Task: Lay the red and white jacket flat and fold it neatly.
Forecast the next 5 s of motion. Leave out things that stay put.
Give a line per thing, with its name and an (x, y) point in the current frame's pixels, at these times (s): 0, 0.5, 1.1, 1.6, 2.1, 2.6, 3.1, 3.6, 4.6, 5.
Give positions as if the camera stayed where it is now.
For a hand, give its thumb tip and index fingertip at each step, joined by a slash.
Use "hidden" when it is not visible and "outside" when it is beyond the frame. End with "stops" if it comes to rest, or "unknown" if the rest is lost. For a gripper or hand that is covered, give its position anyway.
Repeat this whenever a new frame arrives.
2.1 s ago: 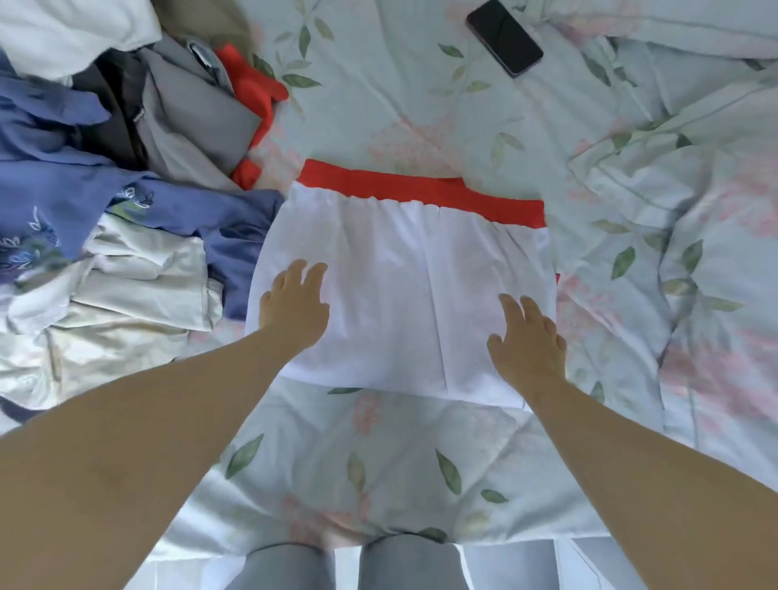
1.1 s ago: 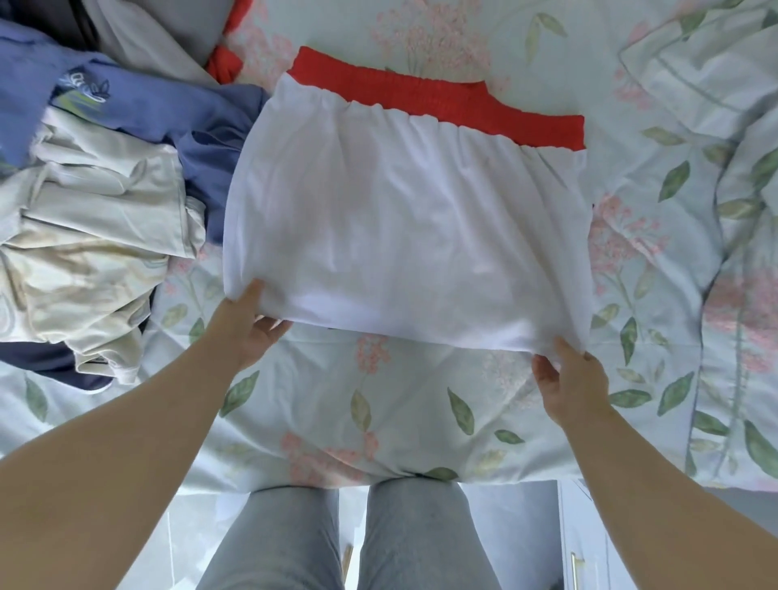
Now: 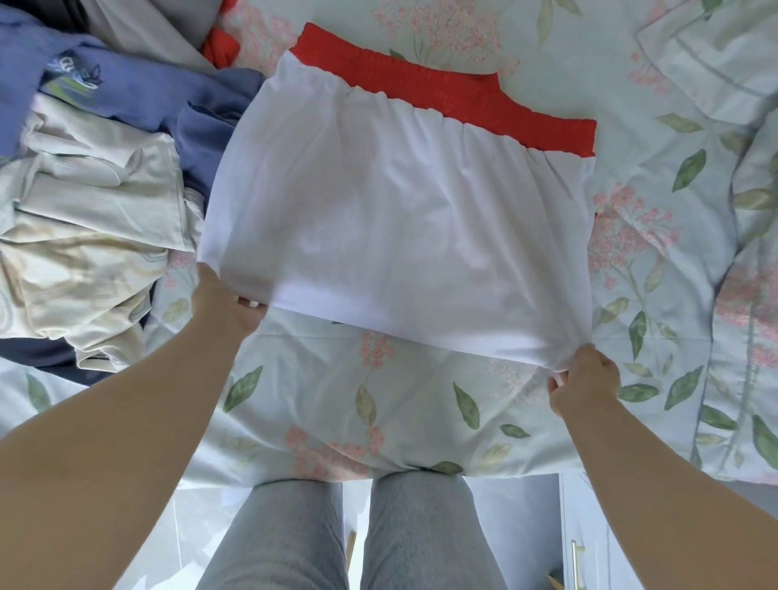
white garment with red ribbed hem: (407, 207) (413, 209) (443, 201) (502, 218) (499, 241) (514, 131) (402, 390) (390, 403) (392, 405) (376, 414)
left hand: (215, 254)/(237, 254) (252, 287)/(252, 306) (431, 157)/(426, 87) (470, 172)/(447, 110) (452, 183)/(448, 176) (325, 4)/(370, 36) (303, 468)/(309, 405) (282, 375)/(274, 381) (397, 304)/(376, 309) (338, 358)/(328, 350)
right hand: (577, 341)/(574, 340) (559, 334)/(548, 353) (486, 276)/(500, 283) (540, 276)/(549, 280) (527, 312)/(518, 305) (684, 152)/(681, 107) (498, 409)/(500, 400) (500, 366)/(498, 370) (499, 302)/(511, 310) (479, 327)/(484, 326)

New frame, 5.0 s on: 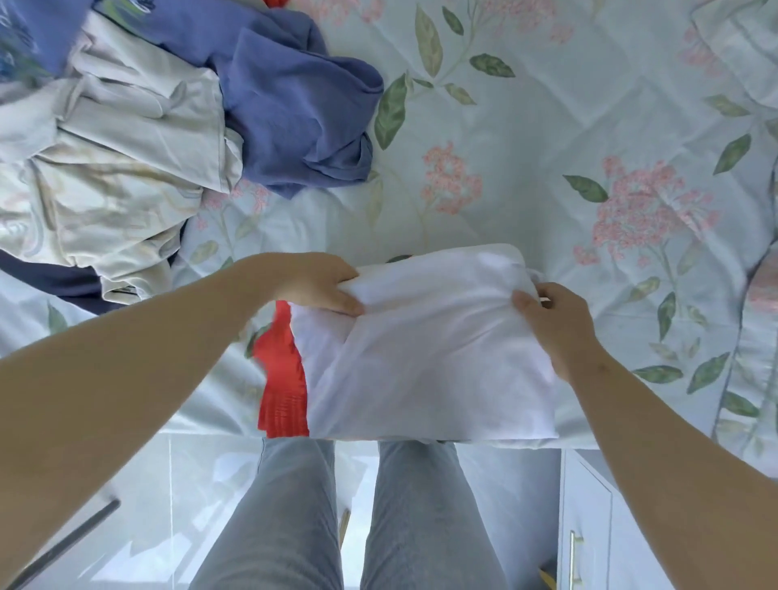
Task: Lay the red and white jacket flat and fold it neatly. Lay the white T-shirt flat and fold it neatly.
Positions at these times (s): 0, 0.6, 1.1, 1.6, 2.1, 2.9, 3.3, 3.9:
white garment with red ribbed hem: (413, 353) (416, 342) (427, 344) (421, 334) (561, 140) (605, 99) (620, 88) (656, 85)
left hand: (368, 307)/(356, 302) (363, 273)/(355, 260) (361, 260)/(352, 273) (327, 284)/(314, 310) (459, 46)/(452, 84) (592, 95)/(584, 58) (555, 102)/(553, 74) (194, 213)/(168, 154)
right hand: (511, 290)/(516, 290) (521, 248)/(528, 241) (569, 249)/(581, 261) (515, 290)/(517, 299) (730, 62)/(724, 89) (666, 81)/(709, 49) (627, 99)/(660, 64) (271, 159)/(276, 123)

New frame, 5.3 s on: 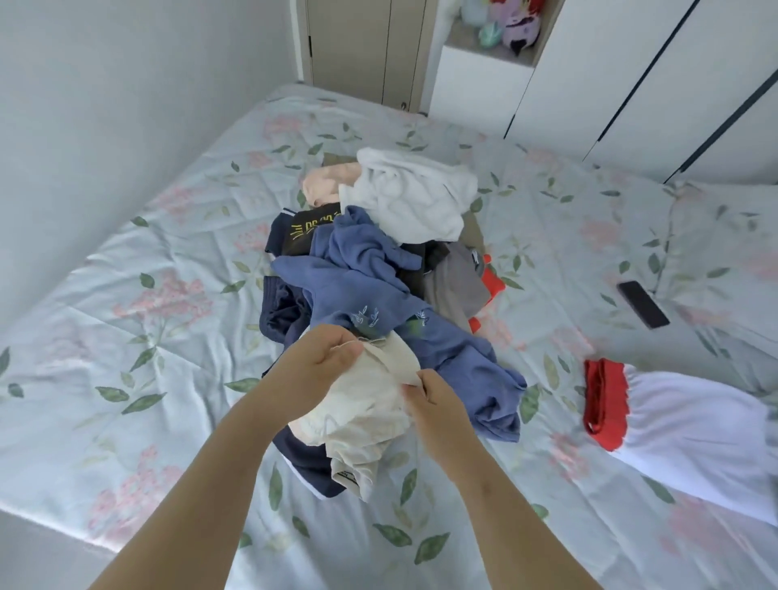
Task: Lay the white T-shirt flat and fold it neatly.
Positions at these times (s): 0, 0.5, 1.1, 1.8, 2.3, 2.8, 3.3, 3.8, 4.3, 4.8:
white T-shirt with lettering: (359, 401) (454, 406) (457, 419) (492, 348) (457, 423) (435, 439) (583, 212) (450, 446) (433, 482) (429, 471)
left hand: (358, 340)/(352, 363) (542, 367)/(522, 388) (639, 401)/(584, 362) (527, 205)/(531, 229) (440, 442)/(444, 385) (396, 410)/(362, 395) outside/(749, 17) (416, 468)/(401, 481) (450, 410)/(447, 411) (475, 379)/(473, 350)
right hand: (407, 387)/(424, 398) (617, 406)/(620, 424) (585, 482)/(630, 518) outside (637, 426)/(666, 436) (610, 480)/(604, 483) outside outside (527, 464)/(518, 457) (479, 397)/(480, 379)

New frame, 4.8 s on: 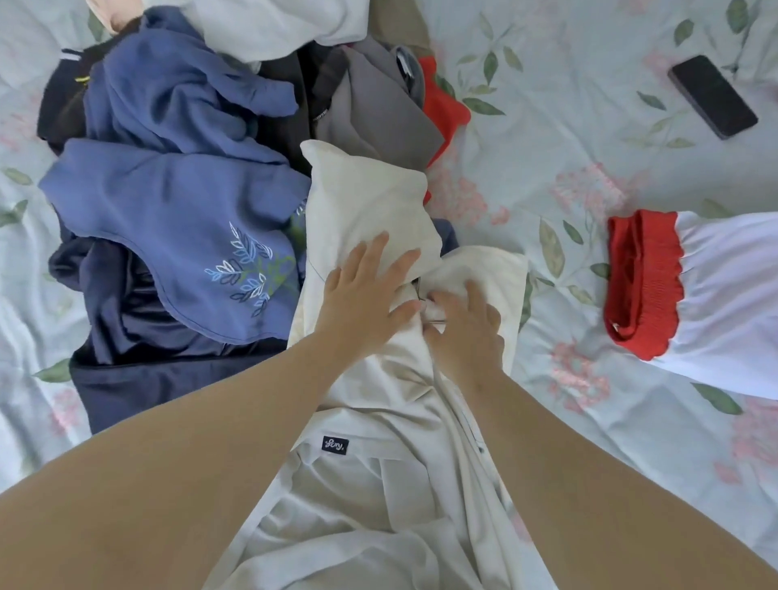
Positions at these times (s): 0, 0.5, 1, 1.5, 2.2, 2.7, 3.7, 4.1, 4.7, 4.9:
white T-shirt with lettering: (395, 401) (384, 412) (384, 414) (374, 441) outside hidden outside hidden hidden hidden
left hand: (416, 297)/(410, 246) (323, 312)/(324, 317) (398, 277)/(392, 243) (296, 329)/(307, 300) (30, 329)/(48, 333) unknown
right hand: (429, 320)/(432, 288) (548, 359)/(544, 376) (426, 271)/(416, 255) (444, 321)/(451, 334) (609, 530)/(620, 489) unknown

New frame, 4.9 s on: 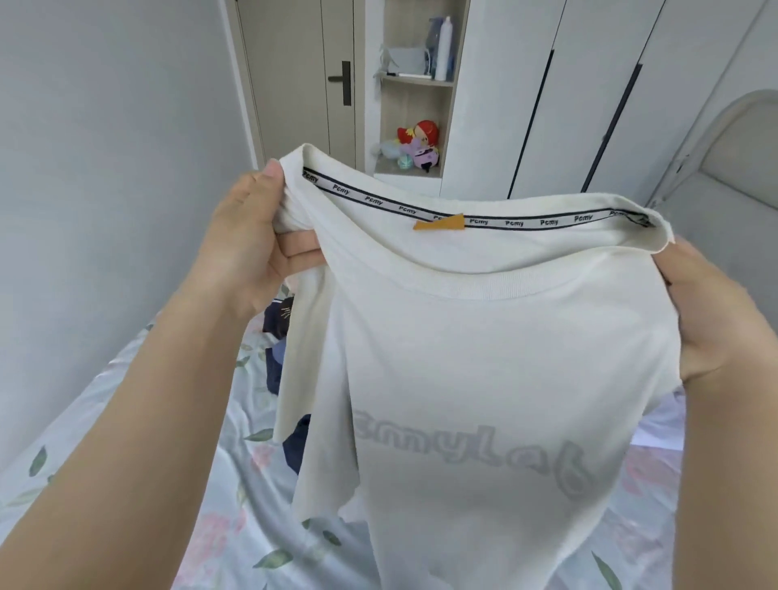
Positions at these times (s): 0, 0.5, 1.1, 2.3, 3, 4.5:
white T-shirt with lettering: (474, 408) (436, 412) (430, 415) (420, 428) (427, 433) (400, 429)
left hand: (276, 162)/(301, 180) (363, 297)/(364, 307) (427, 369)/(424, 345) (446, 416)/(440, 391) (446, 416)/(440, 391) (297, 365)/(294, 368)
right hand: (629, 232)/(606, 225) (526, 332)/(526, 347) (502, 375)/(507, 371) (547, 398)/(554, 396) (538, 407)/(535, 397) (400, 426)/(407, 404)

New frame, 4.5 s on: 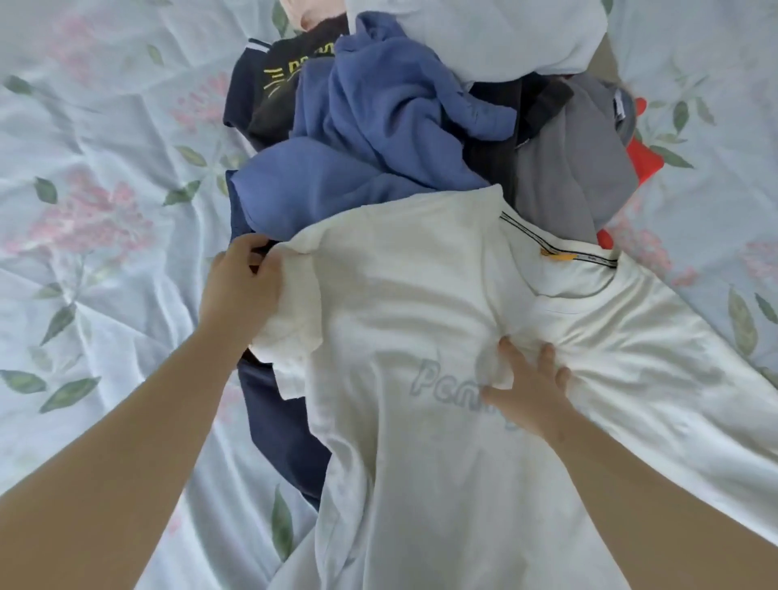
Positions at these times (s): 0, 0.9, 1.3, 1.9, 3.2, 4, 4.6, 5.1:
white T-shirt with lettering: (486, 420) (468, 413) (462, 410) (474, 431) (534, 461) (627, 489) (679, 498) (547, 453)
left hand: (274, 242)/(271, 242) (294, 326)/(287, 273) (210, 271)/(215, 282) (233, 313)/(223, 327) (601, 460)/(576, 393) outside (753, 365)/outside (641, 364)/(645, 339)
right hand: (481, 384)/(501, 333) (428, 310)/(449, 270) (404, 320)/(422, 285) (431, 359)/(446, 326) outside outside outside (680, 552)/(713, 556)

